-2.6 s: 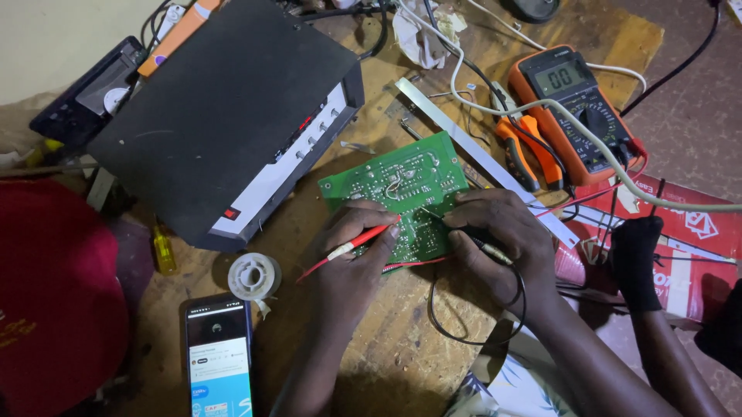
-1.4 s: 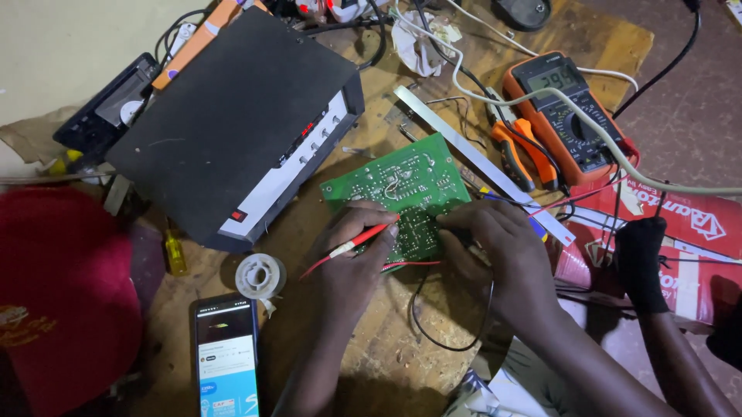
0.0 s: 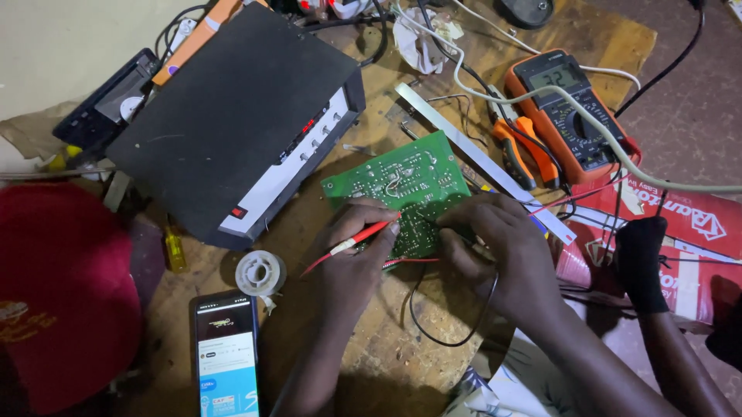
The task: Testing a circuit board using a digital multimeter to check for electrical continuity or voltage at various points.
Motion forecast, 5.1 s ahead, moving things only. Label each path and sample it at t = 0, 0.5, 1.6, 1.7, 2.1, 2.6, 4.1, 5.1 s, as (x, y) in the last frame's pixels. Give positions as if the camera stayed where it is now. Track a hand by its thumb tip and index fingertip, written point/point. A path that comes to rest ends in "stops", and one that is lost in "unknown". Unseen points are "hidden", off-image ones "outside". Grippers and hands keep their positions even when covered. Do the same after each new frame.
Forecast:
red multimeter probe: (364, 235) (365, 238) (392, 249) (395, 253) (402, 253) (402, 253) (386, 249) (389, 247)
black multimeter probe: (468, 242) (478, 244) (508, 265) (504, 263) (502, 256) (497, 256) (481, 277) (486, 273)
left hand: (396, 223)/(394, 217) (396, 227)/(396, 220) (421, 244)/(419, 234) (425, 244)/(424, 234) (429, 246)/(429, 237) (429, 247)/(429, 237) (419, 247)/(418, 239) (419, 243)/(419, 237)
right hand: (443, 232)/(442, 224) (450, 235)/(446, 219) (482, 263)/(487, 238) (486, 257)/(488, 234) (475, 254)/(479, 235) (471, 250)/(475, 236) (452, 272)/(458, 261) (455, 267)/(458, 258)

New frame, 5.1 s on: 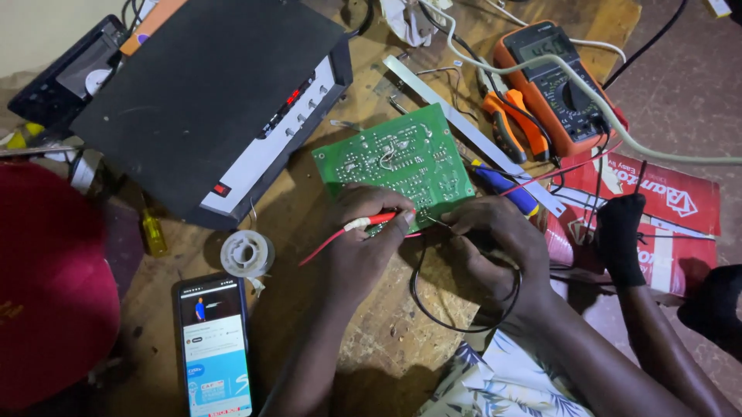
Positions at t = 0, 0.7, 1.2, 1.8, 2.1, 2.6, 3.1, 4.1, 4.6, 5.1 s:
green circuit board: (394, 171) (394, 171) (394, 171) (394, 171) (394, 171) (394, 171) (394, 171) (418, 231) (426, 231) (431, 229)
red multimeter probe: (379, 219) (381, 220) (379, 220) (379, 219) (378, 219) (376, 220) (372, 220) (316, 195) (344, 217) (361, 211)
black multimeter probe: (478, 241) (475, 236) (475, 237) (474, 237) (473, 239) (475, 242) (525, 190) (510, 207) (491, 234) (490, 250)
left hand: (409, 215)/(409, 208) (408, 218)/(412, 212) (409, 217)/(411, 210) (407, 217)/(409, 209) (408, 217)/(410, 209) (407, 218)/(409, 212) (406, 222)/(406, 214) (322, 175)/(325, 170) (382, 196)/(387, 183) (375, 197)/(407, 196)
right hand: (446, 236)/(449, 227) (447, 233)/(449, 222) (449, 235)/(452, 226) (450, 238)/(452, 228) (447, 237)/(451, 228) (448, 239)/(451, 226) (484, 169)/(488, 139) (474, 195)/(478, 157) (470, 231)/(469, 222) (465, 241)/(466, 225)

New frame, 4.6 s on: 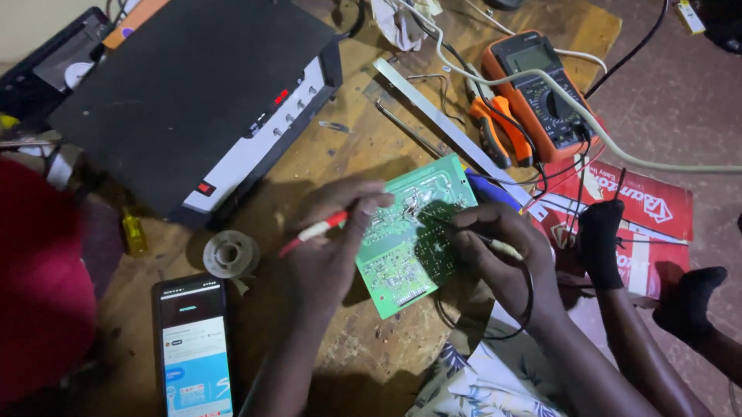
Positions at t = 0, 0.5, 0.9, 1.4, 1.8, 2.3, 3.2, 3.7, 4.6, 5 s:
red multimeter probe: (334, 220) (351, 215) (367, 224) (373, 214) (374, 219) (374, 222) (312, 206) (330, 219) (326, 216) (329, 211)
black multimeter probe: (479, 239) (478, 255) (485, 242) (487, 242) (481, 251) (478, 254) (516, 259) (442, 272) (433, 272) (399, 261)
left hand: (372, 200)/(378, 187) (366, 200)/(398, 201) (399, 220)/(401, 211) (405, 221)/(409, 211) (407, 223)/(412, 215) (408, 229)/(410, 221) (346, 210)/(353, 200) (362, 233)/(365, 234) (357, 228)/(361, 232) (357, 227)/(346, 205)
right hand: (459, 236)/(458, 226) (453, 246)/(455, 230) (455, 236)/(455, 214) (461, 235)/(465, 230) (444, 241)/(451, 213) (444, 247)/(449, 232) (485, 243)/(477, 228) (419, 268)/(420, 255) (406, 267)/(405, 256) (388, 157)/(363, 146)

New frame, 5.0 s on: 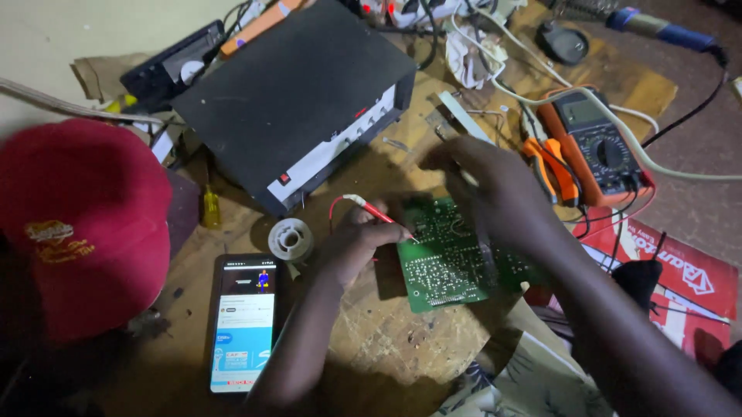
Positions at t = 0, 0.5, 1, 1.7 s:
left hand: (404, 232)/(392, 214) (408, 233)/(414, 228) (407, 233)/(413, 228) (403, 231)/(409, 231)
right hand: (447, 172)/(426, 160) (390, 131)/(383, 118) (384, 124)/(390, 125) (390, 123)/(402, 129)

